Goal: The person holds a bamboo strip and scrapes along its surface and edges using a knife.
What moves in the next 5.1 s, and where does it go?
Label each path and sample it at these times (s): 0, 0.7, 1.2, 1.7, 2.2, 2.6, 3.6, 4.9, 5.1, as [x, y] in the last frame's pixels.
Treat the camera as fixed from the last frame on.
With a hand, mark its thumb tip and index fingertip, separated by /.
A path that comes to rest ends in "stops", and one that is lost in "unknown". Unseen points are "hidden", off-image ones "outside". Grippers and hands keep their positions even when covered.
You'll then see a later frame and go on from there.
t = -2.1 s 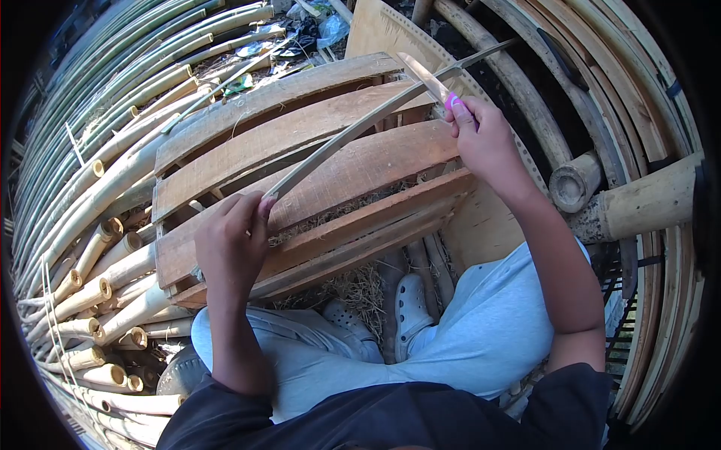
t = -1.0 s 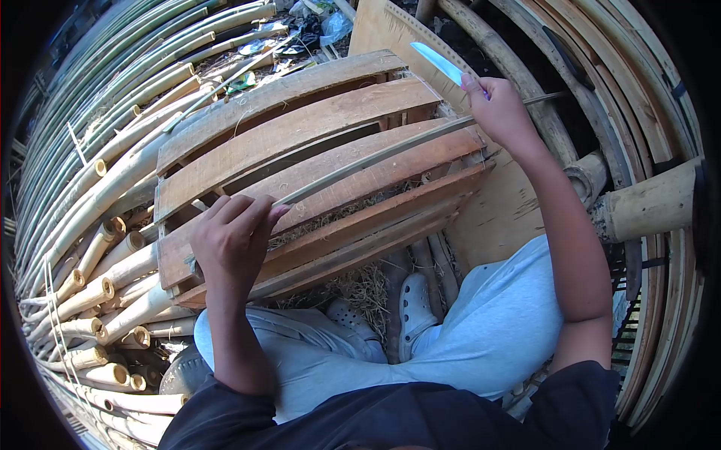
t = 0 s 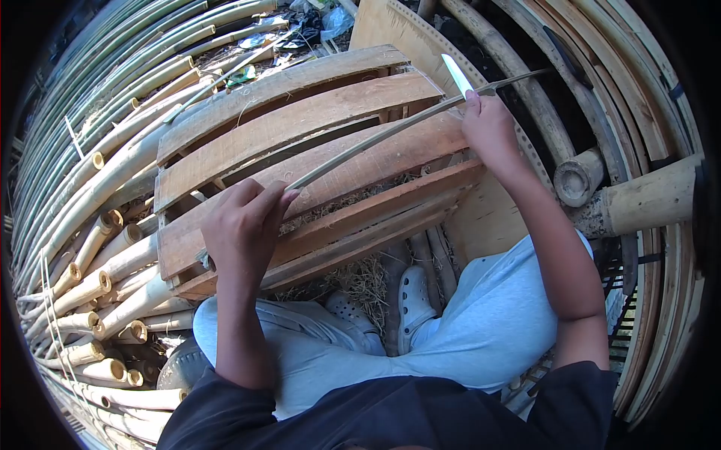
thin bamboo strip: [380, 136] [386, 136] [387, 137] [385, 155] [387, 150] [391, 144] [382, 151] stops
knife with pink handle: [466, 90] [476, 91] [463, 97] [470, 101] [467, 99] [455, 104] [435, 113] [437, 119] [427, 123]
left hand: [290, 196]/[278, 189] [293, 197]/[280, 191] [293, 201]/[281, 194] [303, 208]/[293, 197] [298, 212]/[291, 204] [298, 205]/[294, 197] [306, 205]/[296, 197] stops
right hand: [466, 91]/[473, 113] [466, 92]/[468, 120] [466, 97]/[466, 127] [473, 100]/[473, 131] [474, 102]/[477, 117] [461, 101]/[469, 126] [443, 110]/[450, 135] [442, 125]/[442, 149] [437, 123]/[439, 154]

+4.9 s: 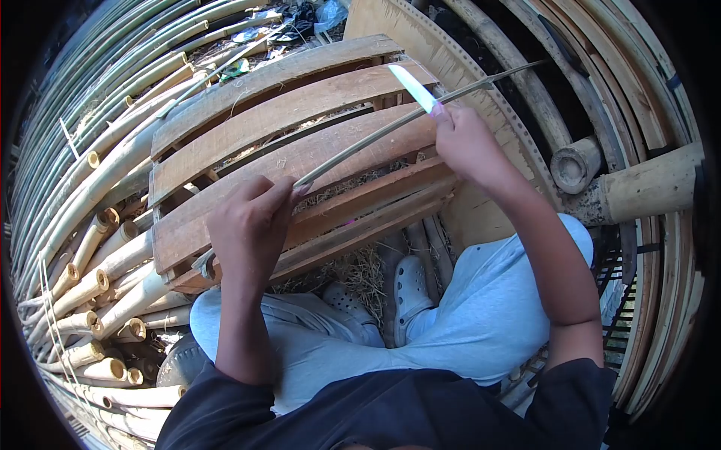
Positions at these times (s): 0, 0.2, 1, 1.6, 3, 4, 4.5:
thin bamboo strip: [372, 137] [373, 137] [367, 140] [359, 145] stops
knife with pink handle: [430, 105] [420, 108] [386, 127] [386, 139] [380, 138] [337, 173] [426, 80]
right hand: [436, 111]/[436, 135] [430, 108]/[434, 140] [396, 123]/[403, 157] [390, 148]/[394, 177] [371, 149]/[381, 184] [346, 174]/[364, 201] [427, 92]/[421, 128]

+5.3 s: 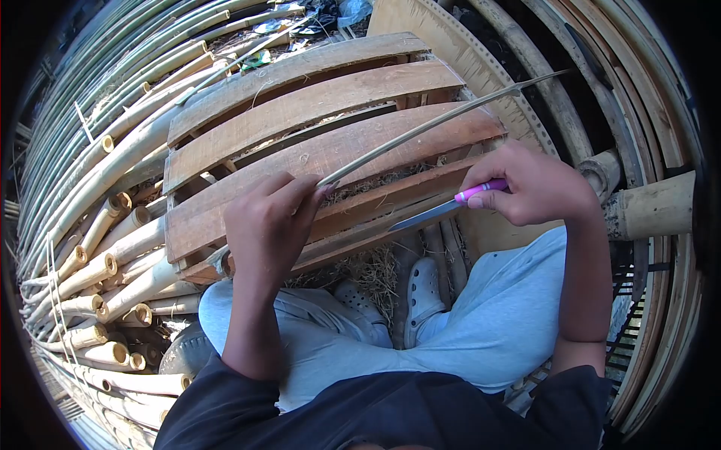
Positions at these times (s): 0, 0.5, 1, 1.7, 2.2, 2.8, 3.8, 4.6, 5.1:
thin bamboo strip: [388, 145] [388, 146] [389, 144] [396, 138] [403, 133] [409, 126] [402, 136] stops
knife with pink handle: [455, 202] [425, 227] [448, 198] [459, 96] [489, 89] [478, 88] [438, 103] [434, 117] [479, 97]
right hand: [472, 204]/[470, 198] [448, 232]/[439, 222] [465, 200]/[460, 193] [469, 96]/[476, 116] [496, 90]/[500, 111] [482, 89]/[485, 118] [442, 111]/[448, 134] [454, 113]/[464, 148] [465, 106]/[475, 136]

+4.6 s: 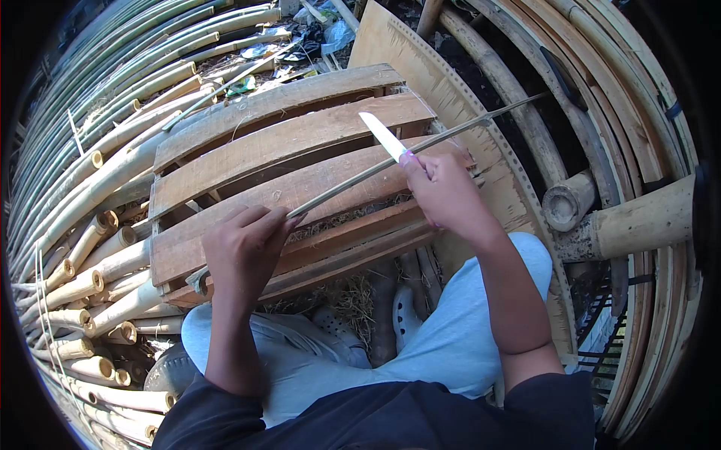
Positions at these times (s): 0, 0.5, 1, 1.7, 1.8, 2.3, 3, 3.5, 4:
thin bamboo strip: [367, 172] [368, 175] [349, 182] [356, 178] [356, 178] [360, 175] [362, 175] [358, 177] [356, 178]
knife with pink handle: [400, 154] [444, 132] [357, 169] [421, 134] [366, 160] [340, 176] [448, 126] [380, 158] [393, 150]
right hand: [418, 150]/[429, 183] [429, 143]/[441, 170] [378, 166]/[389, 192] [411, 147]/[419, 170] [379, 164]/[390, 186] [353, 182]/[368, 199] [441, 133]/[446, 157] [386, 166]/[397, 188] [397, 160]/[409, 181]

